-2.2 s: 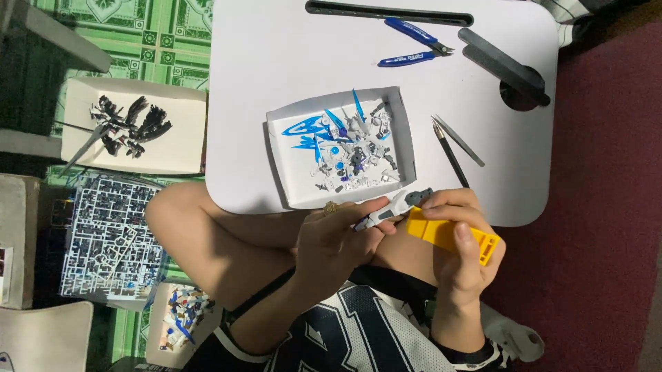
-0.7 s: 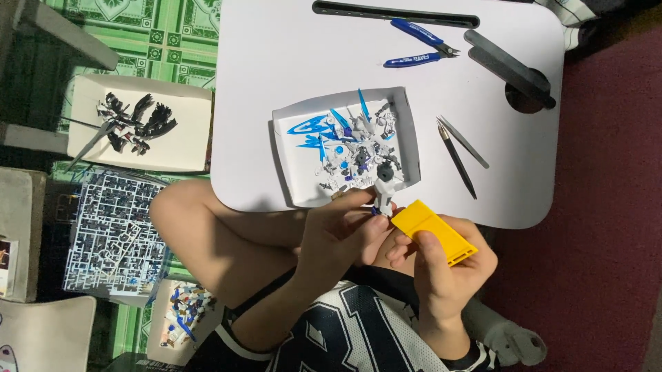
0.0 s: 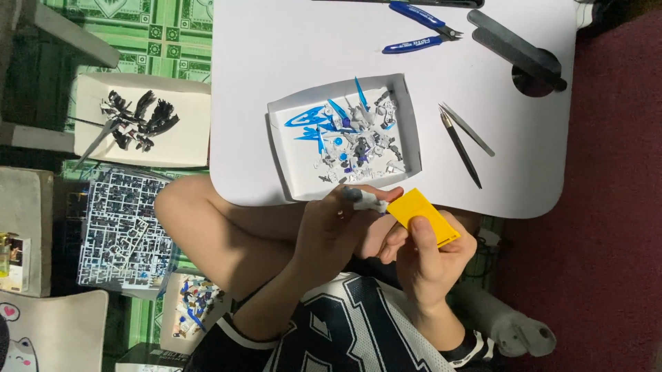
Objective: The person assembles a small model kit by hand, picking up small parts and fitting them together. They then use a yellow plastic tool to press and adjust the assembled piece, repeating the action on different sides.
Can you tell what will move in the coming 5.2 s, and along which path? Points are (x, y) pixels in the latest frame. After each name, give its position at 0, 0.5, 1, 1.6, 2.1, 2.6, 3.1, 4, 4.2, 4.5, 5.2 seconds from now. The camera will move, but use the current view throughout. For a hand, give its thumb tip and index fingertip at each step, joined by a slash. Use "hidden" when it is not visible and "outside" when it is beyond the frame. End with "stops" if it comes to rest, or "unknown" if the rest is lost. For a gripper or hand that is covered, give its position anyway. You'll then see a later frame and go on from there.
yellow plastic part separator: (423, 219) (420, 221) (423, 225) (411, 230) (410, 238) (423, 238) (426, 233) (445, 220) (437, 218) (429, 221) (423, 217)
white and gray model assembly: (364, 200) (364, 211) (363, 219) (348, 204) (351, 211) (358, 216) (363, 212) (372, 200) (368, 196) (363, 199) (358, 191)
left hand: (379, 206)/(391, 191) (378, 206)/(390, 192) (379, 240)/(384, 209) (347, 210)/(383, 200) (342, 213)/(381, 205) (357, 214)/(389, 204) (350, 206)/(396, 196) (363, 201)/(410, 192) (363, 201)/(404, 192) (355, 198)/(399, 192) (339, 181)/(393, 173)
right hand: (423, 221)/(408, 225) (415, 223)/(404, 229) (417, 228)/(401, 236) (396, 229)/(396, 225) (388, 234)/(391, 221) (397, 237)/(395, 223) (401, 227)/(394, 226) (417, 214)/(408, 217) (416, 213)/(406, 210) (427, 215)/(410, 208) (405, 210)/(395, 202)

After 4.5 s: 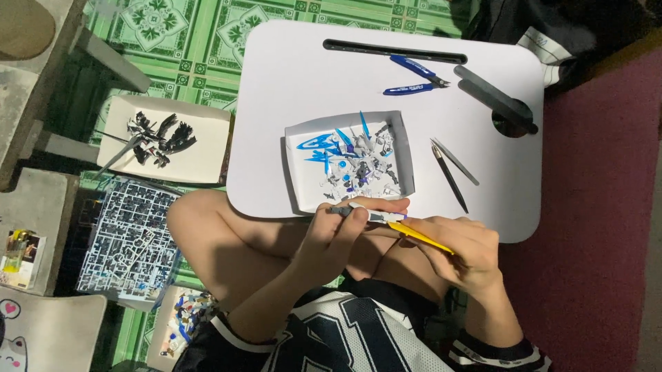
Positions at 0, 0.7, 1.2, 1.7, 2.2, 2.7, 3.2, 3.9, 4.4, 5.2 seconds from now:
yellow plastic part separator: (421, 238) (417, 233) (431, 231) (444, 231) (448, 220) (395, 209) (408, 191) (441, 231) (432, 235) (411, 225)
white and gray model assembly: (367, 214) (363, 208) (351, 199) (356, 206) (356, 207) (346, 209) (319, 202) (354, 208) (369, 212) (362, 207)
left hand: (361, 211)/(397, 211) (349, 197)/(392, 197) (331, 183)/(378, 193) (352, 203)/(375, 197) (352, 196)/(355, 206) (356, 209)/(354, 198) (303, 181)/(326, 194) (338, 192)/(360, 204) (359, 205)/(378, 198) (359, 197)/(366, 196)
right hand: (419, 233)/(405, 225) (401, 227)/(393, 220) (415, 229)/(412, 231) (431, 226)/(427, 217) (424, 221)/(417, 212) (361, 213)/(362, 213) (386, 194)/(394, 193) (406, 236)/(408, 213) (406, 222)/(407, 218) (388, 210)/(389, 200)

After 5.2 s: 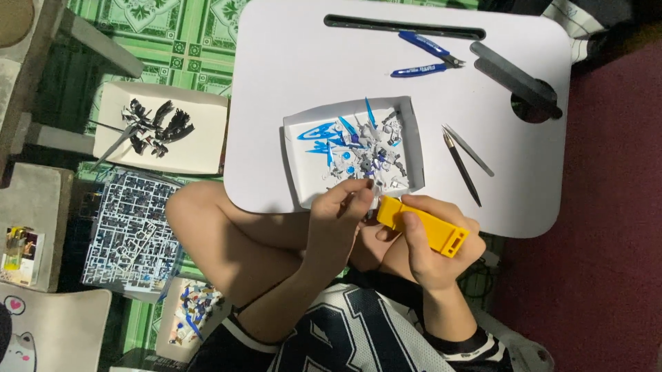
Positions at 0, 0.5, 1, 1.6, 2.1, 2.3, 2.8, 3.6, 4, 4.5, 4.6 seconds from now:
yellow plastic part separator: (423, 225) (426, 227) (429, 226) (435, 221) (438, 220) (436, 225) (436, 228) (438, 231) (436, 233) (430, 230) (430, 229)
white and gray model assembly: (371, 200) (379, 196) (378, 203) (386, 199) (388, 199) (387, 202) (386, 207) stops
left hand: (367, 191)/(376, 188) (372, 205)/(375, 185) (389, 221)/(382, 187) (383, 224)/(386, 187) (386, 228)/(386, 189) (385, 229)/(383, 192) (387, 229)/(383, 196) (386, 226)/(388, 192) stops
right hand: (398, 209)/(400, 198) (422, 215)/(421, 202) (425, 215)/(425, 206) (433, 209)/(428, 199) (435, 212)/(431, 199) (434, 215)/(427, 203) (420, 212)/(416, 206) (428, 215)/(415, 210) (424, 216)/(415, 214) (416, 215)/(408, 211) (415, 216)/(407, 212)

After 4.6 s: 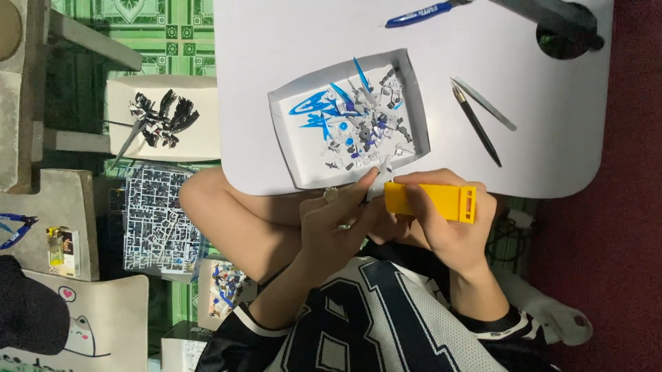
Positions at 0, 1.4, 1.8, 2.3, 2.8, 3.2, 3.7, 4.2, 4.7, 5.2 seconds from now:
yellow plastic part separator: (430, 202) (446, 204) (427, 198) (415, 193) (424, 195) (426, 202) (443, 200) (438, 209) stops
white and gray model assembly: (380, 181) (378, 180) (371, 186) (361, 181) (363, 184) (371, 186) (384, 189) (381, 185) (381, 187) (385, 189)
left hand: (376, 200)/(373, 168) (386, 211)/(379, 162) (377, 214)/(365, 172) (366, 205)/(359, 173) (366, 204)/(360, 170) (377, 202)/(370, 172) (388, 206)/(380, 177) (384, 214)/(379, 175) (384, 215)/(377, 174) (382, 215)/(383, 178)
right hand: (413, 188)/(404, 184) (435, 198)/(431, 175) (415, 187)/(413, 169) (403, 186)/(405, 169) (410, 186)/(419, 171) (415, 191)/(417, 179) (436, 190)/(431, 176) (417, 198)/(427, 186) (438, 200)/(421, 192) (410, 207)/(424, 195)

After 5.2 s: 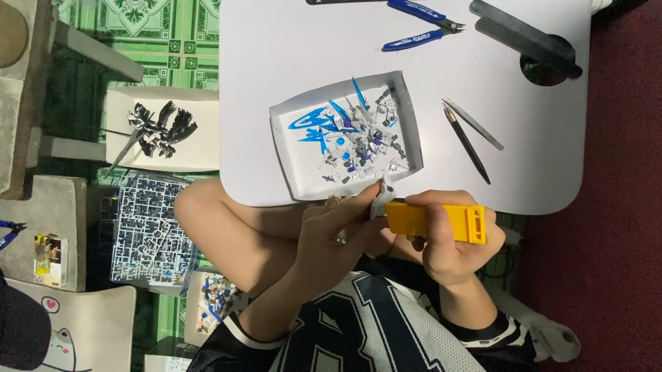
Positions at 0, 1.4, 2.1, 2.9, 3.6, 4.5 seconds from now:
yellow plastic part separator: (435, 222) hidden (448, 226) (436, 220) (423, 200) (470, 223)
left hand: (379, 224)/(380, 188) (380, 224)/(376, 185) (384, 228)/(386, 187) (384, 212)/(384, 186) (378, 206)/(379, 177) (386, 226)/(390, 173)

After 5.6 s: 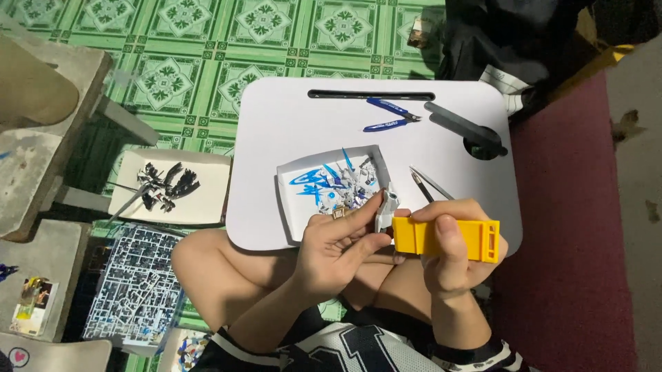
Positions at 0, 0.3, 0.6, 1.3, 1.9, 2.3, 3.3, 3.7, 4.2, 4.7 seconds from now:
yellow plastic part separator: (446, 239) (441, 244) (434, 249) (423, 254) (416, 246) (408, 253) (397, 251) (406, 246) (399, 254) (408, 245)
white and gray model assembly: (386, 210) (383, 211) (379, 214) (375, 217) (369, 220) (364, 221) (365, 218) stops
left hand: (385, 242)/(388, 196) (384, 237)/(381, 197) (386, 234)/(382, 195) (377, 242)/(375, 209) (356, 235)/(360, 212) (355, 235)/(363, 214) (362, 226)/(368, 210) (367, 229)/(366, 209) stops
right hand: (451, 225)/(428, 221) (446, 230)/(424, 227) (433, 234)/(413, 231) (427, 241)/(401, 233) (419, 236)/(399, 231) (405, 242)/(388, 234) (394, 241)/(377, 228) (404, 234)/(389, 225) (392, 240)/(383, 231) (402, 234)/(392, 223)

